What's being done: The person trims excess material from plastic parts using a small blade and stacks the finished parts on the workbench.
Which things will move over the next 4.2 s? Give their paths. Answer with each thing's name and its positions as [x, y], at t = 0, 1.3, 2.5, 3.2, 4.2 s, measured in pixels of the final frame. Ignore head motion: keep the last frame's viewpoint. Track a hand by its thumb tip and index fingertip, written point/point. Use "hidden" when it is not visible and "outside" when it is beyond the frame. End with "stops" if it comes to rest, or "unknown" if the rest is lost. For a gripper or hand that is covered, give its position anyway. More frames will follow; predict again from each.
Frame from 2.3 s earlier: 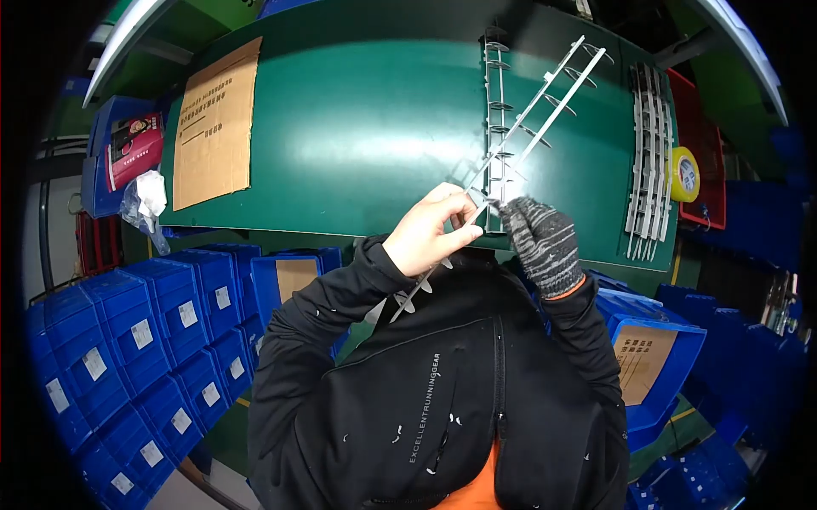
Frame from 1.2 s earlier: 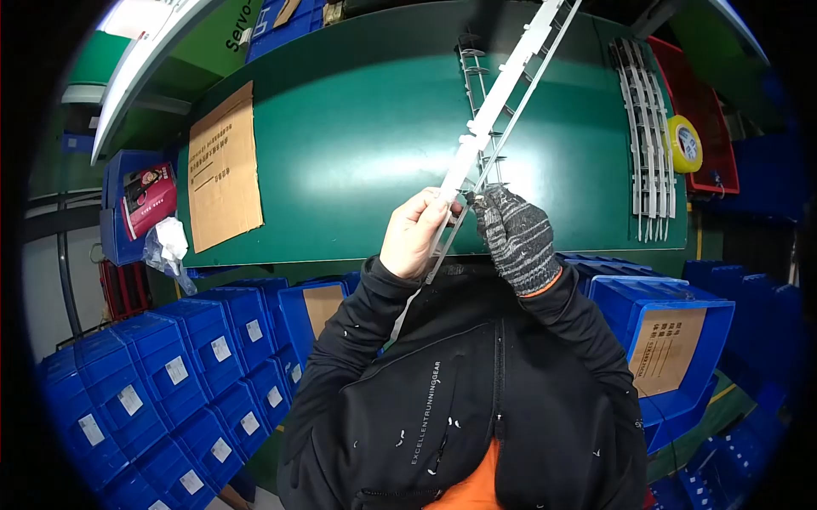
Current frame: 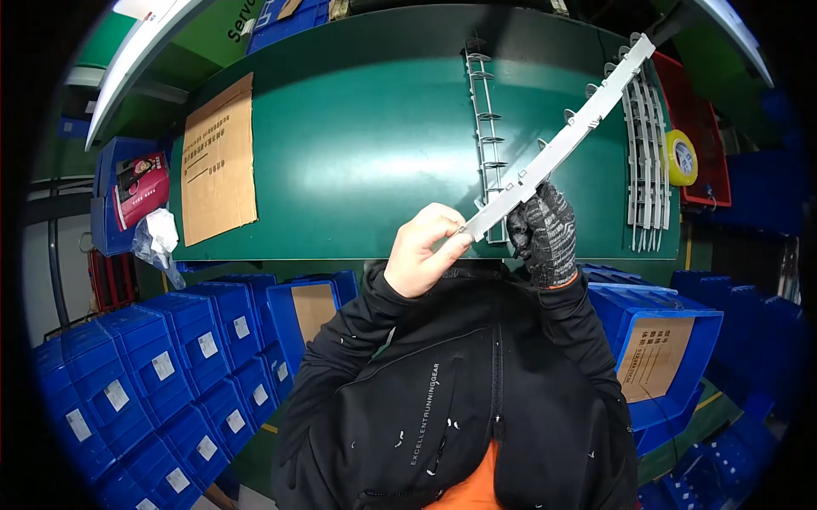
long gray finned plastic part: [543, 166] [502, 160] [447, 159] [430, 136] [439, 131]
long gray finned plastic part: [488, 138] [488, 138] [488, 138] [480, 131] [397, 241]
small trimming blade: [485, 223] hidden hidden [466, 183] [471, 197]
left hand: [466, 242]/[462, 240] [458, 223]/[470, 210] [394, 185]/[418, 184] [417, 198]/[423, 185] [436, 170]/[431, 181]
right hand: [524, 191]/[513, 185] [501, 170]/[493, 169] [450, 206]/[453, 202] [475, 192]/[487, 174] [487, 221]/[485, 212]

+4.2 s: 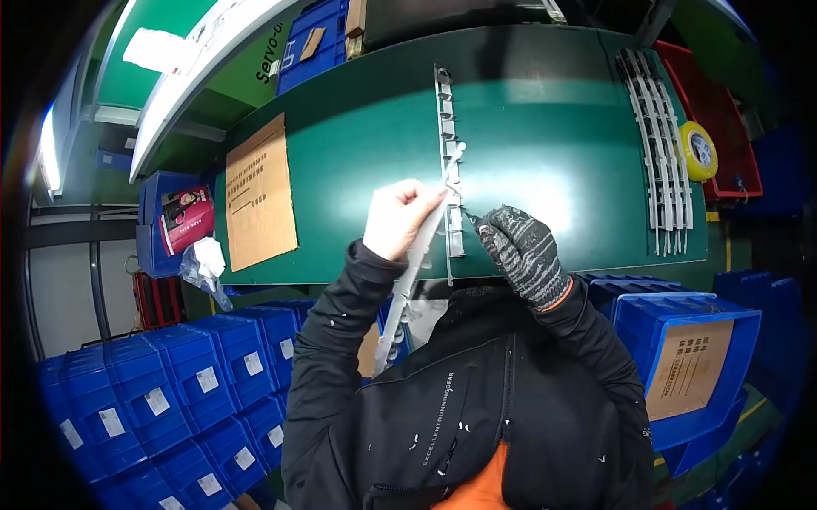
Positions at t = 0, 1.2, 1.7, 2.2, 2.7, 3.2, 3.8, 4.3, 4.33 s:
long gray finned plastic part: [415, 261] [435, 276] [437, 275] [248, 221] [467, 220] [468, 238] [455, 231] stops
small trimming blade: [470, 217] [515, 207] [477, 236] hidden hidden hidden [476, 227] stops
left hand: [439, 195]/[437, 205] [456, 215]/[466, 224] [455, 216]/[467, 228] [117, 281]/[137, 305] [287, 241]/[316, 247] [464, 195]/[494, 237] [447, 197]/[474, 207] stops
right hand: [485, 237]/[485, 229] [503, 225]/[512, 225] [478, 247]/[483, 247] [491, 231]/[485, 231] [587, 173]/[583, 175] [503, 186]/[501, 173] [488, 237]/[497, 233] stops

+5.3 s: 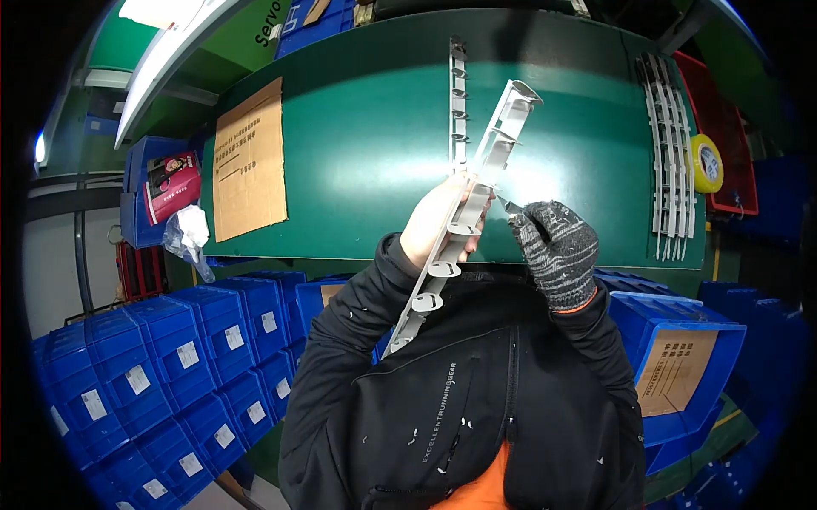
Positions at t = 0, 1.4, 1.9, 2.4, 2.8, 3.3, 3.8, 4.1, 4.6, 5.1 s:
long gray finned plastic part: [462, 221] [459, 218] [479, 214] [470, 216] [507, 217] [560, 184] [529, 168] [528, 168] [529, 171] [525, 163]
small trimming blade: [508, 205] [503, 210] [517, 183] [530, 205] [522, 213] [511, 222] [502, 231] [518, 212] [516, 228] hidden
left hand: [463, 184]/[485, 199] [462, 183]/[483, 200] [479, 197]/[470, 213] [477, 199]/[462, 210] [479, 203]/[488, 198] [436, 234]/[442, 239] [459, 208]/[463, 231] [481, 213]/[488, 225] [487, 218]/[488, 226] [526, 256]/[523, 226]
right hand: [520, 220]/[529, 220] [515, 223]/[522, 222] [534, 201]/[525, 200] [537, 216]/[522, 210] [578, 179]/[566, 177] [684, 148]/[674, 138] [521, 244]/[517, 236] [532, 228]/[528, 221] [532, 235]/[524, 249] [529, 211]/[541, 193]

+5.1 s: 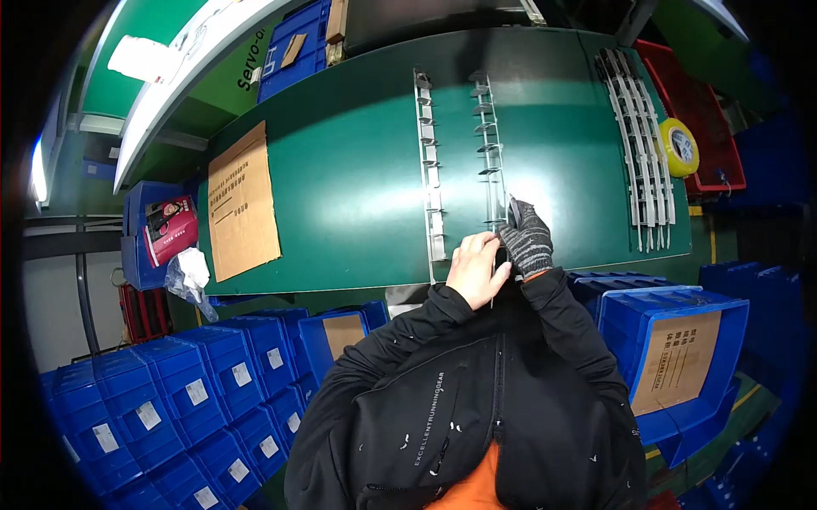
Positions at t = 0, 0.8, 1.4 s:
long gray finned plastic part: [430, 166] [276, 178] [406, 182]
long gray finned plastic part: [492, 178] [360, 273] [504, 172]
left hand: [503, 267]/[497, 239] [323, 244]/[312, 236] [414, 228]/[409, 205]
right hand: [502, 224]/[513, 205] [424, 271]/[425, 265] [520, 209]/[529, 198]

